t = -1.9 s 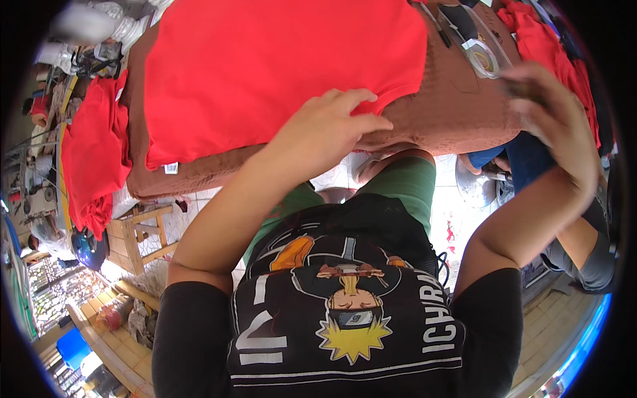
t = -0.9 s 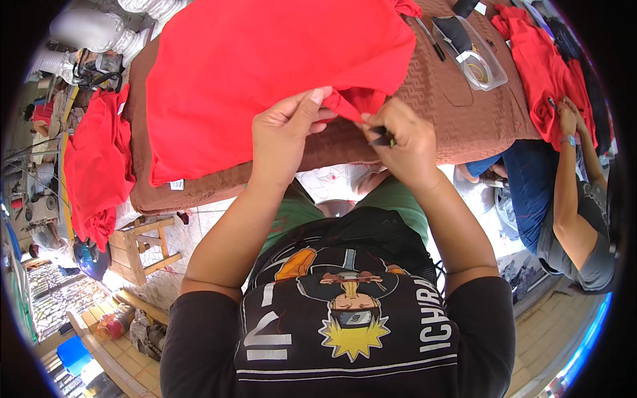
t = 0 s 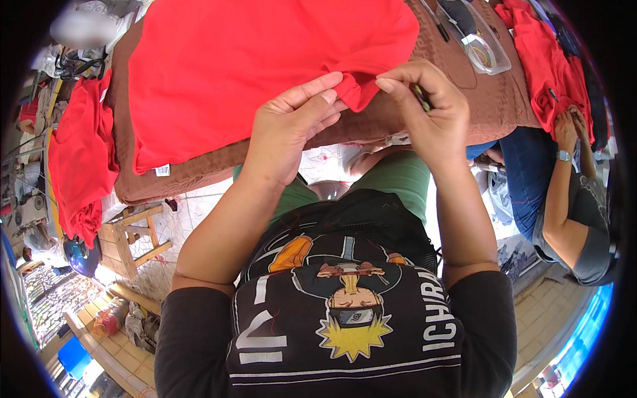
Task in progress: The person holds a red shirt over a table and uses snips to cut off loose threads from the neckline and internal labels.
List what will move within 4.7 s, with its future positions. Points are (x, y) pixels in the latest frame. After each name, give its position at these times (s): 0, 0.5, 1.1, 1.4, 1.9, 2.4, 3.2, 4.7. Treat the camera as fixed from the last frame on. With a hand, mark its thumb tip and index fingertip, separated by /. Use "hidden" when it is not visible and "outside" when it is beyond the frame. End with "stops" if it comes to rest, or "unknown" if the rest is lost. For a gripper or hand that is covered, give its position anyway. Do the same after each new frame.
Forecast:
red shirt: (264, 65) (267, 63) (270, 62) (270, 61) (269, 52) (270, 56) (268, 58) (293, 29)
thread snips: (421, 97) (380, 94) (384, 88) (378, 117) (405, 96) (390, 95) (392, 97) (474, 49)
left hand: (328, 93)/(333, 76) (324, 88)/(331, 74) (324, 89)/(330, 75) (329, 87)/(334, 70) (351, 98)/(346, 77) (350, 99)/(345, 83) (349, 104)/(345, 89) outside
right hand: (373, 92)/(388, 85) (377, 106)/(372, 80) (375, 103)/(375, 78) (361, 112)/(357, 78) (365, 97)/(366, 85) (377, 104)/(380, 79) (380, 104)/(381, 84) (448, 30)/(440, 40)

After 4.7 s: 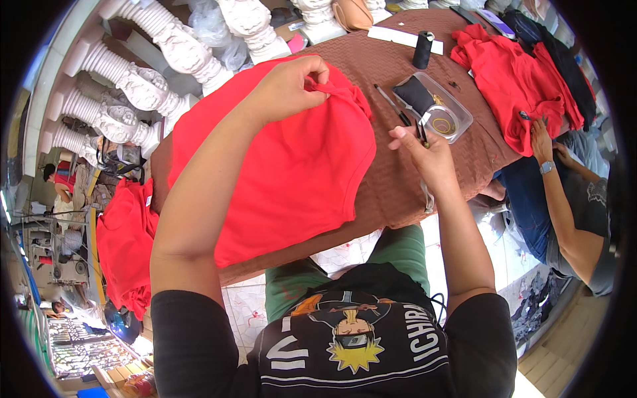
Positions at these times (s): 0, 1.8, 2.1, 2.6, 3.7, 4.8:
red shirt: (284, 169) (193, 123) (276, 201) (299, 183) (291, 191) (279, 183)
thread snips: (422, 134) hidden (472, 137) (389, 223) (467, 148) (361, 183)
left hand: (323, 98)/(320, 86) (79, 141)/(76, 135) (200, 235)/(197, 224) (333, 238)/(333, 220) (254, 222)/(257, 206) (336, 205)/(335, 196)
right hand: (395, 130)/(394, 139) outside (446, 143)/(438, 139) (384, 235)/(397, 232) (440, 148)/(437, 144) (344, 193)/(349, 169)

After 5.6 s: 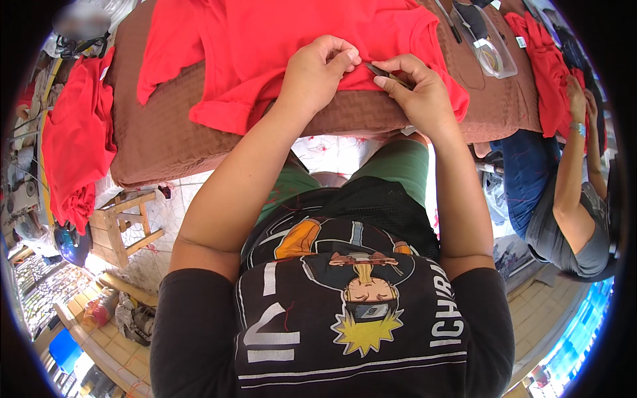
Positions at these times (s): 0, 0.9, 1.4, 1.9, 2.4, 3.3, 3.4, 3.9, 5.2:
red shirt: (284, 35) (286, 30) (289, 28) (292, 28) (293, 27) (295, 21) (286, 29) (315, 64) (319, 40)
thread snips: (388, 76) (386, 76) (351, 63) (354, 66) (338, 69) (338, 69) (362, 59) (514, 90) (525, 48)
left hand: (353, 52)/(354, 53) (358, 71)/(357, 79) (310, 75)/(315, 68) (307, 62)/(305, 60) (303, 55)/(303, 56) (301, 63)/(304, 65) (283, 89)/(295, 89) (270, 143)/(266, 143) (236, 61)/(228, 56)
right hand: (377, 79)/(376, 67) (375, 79)/(375, 67) (340, 70)/(341, 56) (340, 69)/(342, 59) (331, 75)/(329, 63) (330, 70)/(331, 59) (353, 63)/(356, 48) (506, 105)/(497, 80) (504, 38)/(501, 46)

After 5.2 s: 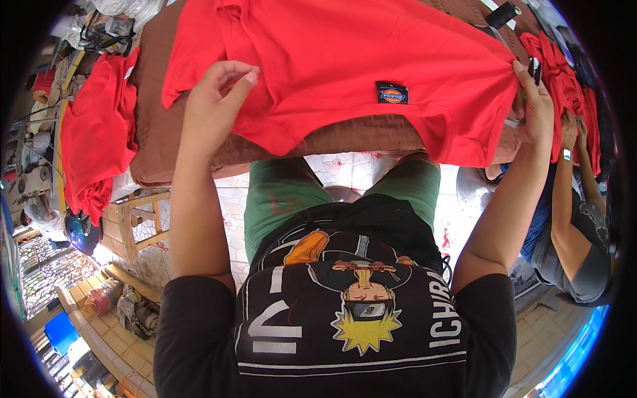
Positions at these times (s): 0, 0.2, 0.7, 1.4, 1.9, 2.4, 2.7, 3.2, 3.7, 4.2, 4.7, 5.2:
red shirt: (338, 60) (333, 58) (329, 54) (344, 54) (328, 51) (328, 51) (330, 53) (328, 55) (324, 53) (322, 52) (324, 53) (324, 57)
thread snips: (535, 72) (516, 69) (497, 75) (432, 75) (449, 83) (420, 94) (436, 91) (404, 93) (394, 92) (405, 91) (388, 105) (384, 107)
left hand: (258, 78)/(250, 71) (282, 80)/(268, 75) (254, 54)/(244, 42) (341, 45)/(334, 33) (357, 136)/(354, 129) (377, 107)/(375, 100) (358, 125)/(352, 130) (361, 108)/(358, 89) (362, 104)/(356, 90) (354, 97)/(349, 96) stops
right hand: (515, 62)/(513, 70) (498, 64)/(494, 64) (477, 67)/(481, 58) (418, 68)/(417, 63) (422, 70)/(422, 63) (403, 93)/(396, 88) (416, 91)/(407, 86) (386, 96)/(385, 81) (381, 94)/(384, 89) (382, 96)/(388, 85) (377, 109)/(381, 98) (374, 112)/(379, 100)

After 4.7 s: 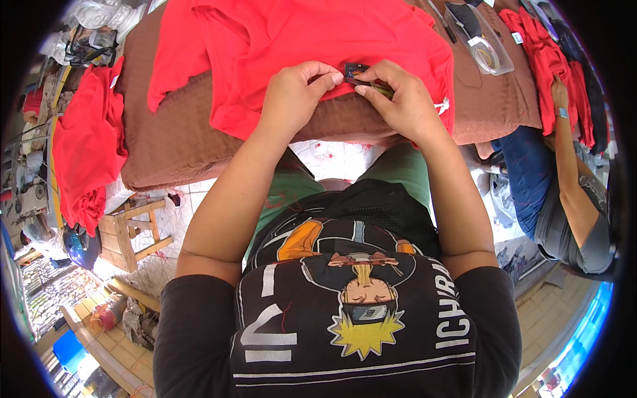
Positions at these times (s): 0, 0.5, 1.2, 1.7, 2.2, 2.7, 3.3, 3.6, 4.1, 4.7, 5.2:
red shirt: (304, 42) (304, 46) (300, 56) (306, 56) (293, 44) (307, 36) (315, 35) (303, 39) (308, 38) (292, 34) (292, 34)
thread snips: (370, 86) (367, 88) (382, 84) (389, 113) (435, 66) (492, 43) (414, 74) (416, 74) (373, 84) (387, 65) (383, 47)
left hand: (336, 78)/(333, 78) (338, 77)/(335, 79) (237, 67)/(235, 53) (251, 82)/(244, 62) (244, 99)/(234, 79) (284, 85)/(282, 59) (299, 80)/(294, 72) (271, 112)/(267, 103) (293, 81)/(291, 71) (222, 143)/(217, 136) outside/(366, 357)
right hand: (360, 90)/(363, 80) (358, 94)/(361, 82) (369, 87)/(370, 68) (385, 119)/(376, 108) (433, 66)/(432, 57) (482, 47)/(475, 33) (400, 74)/(395, 68) (399, 74)/(396, 68) (367, 98)/(364, 74) (377, 79)/(375, 53) (367, 60)/(371, 33)

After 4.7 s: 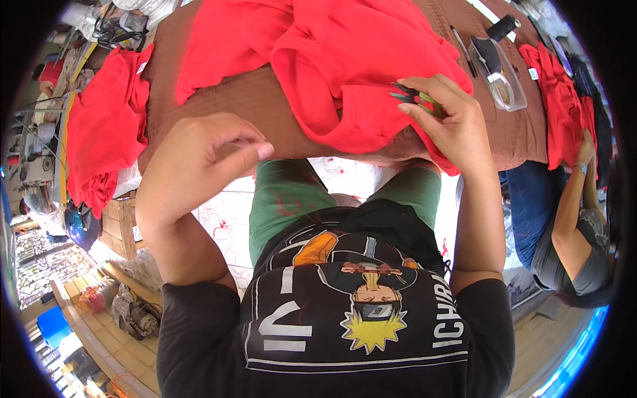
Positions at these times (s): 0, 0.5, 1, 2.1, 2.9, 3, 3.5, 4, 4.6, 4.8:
red shirt: (333, 60) (333, 60) (333, 60) (342, 67) (346, 73) (346, 73) (347, 74) (347, 76) (350, 80) (347, 74)
thread snips: (416, 98) (415, 81) (400, 78) (391, 128) (374, 130) (374, 131) (371, 129) (374, 130) (410, 118) (390, 136)
left hand: (258, 150)/(252, 142) (349, 393)/(377, 357) (288, 388)/(335, 350) (342, 126)/(342, 123) (340, 113)/(343, 116) (342, 113)/(343, 116) (344, 114)/(346, 119) (342, 113)/(345, 120) (312, 165)/(308, 139) (353, 147)/(357, 120)
right hand: (405, 109)/(407, 85) (399, 90)/(405, 66) (390, 85)/(393, 61) (371, 127)/(374, 128) (371, 140)/(374, 125) (371, 139)/(373, 125) (370, 135)/(375, 128) (371, 137)/(375, 126) (397, 126)/(405, 101) (376, 143)/(378, 122)

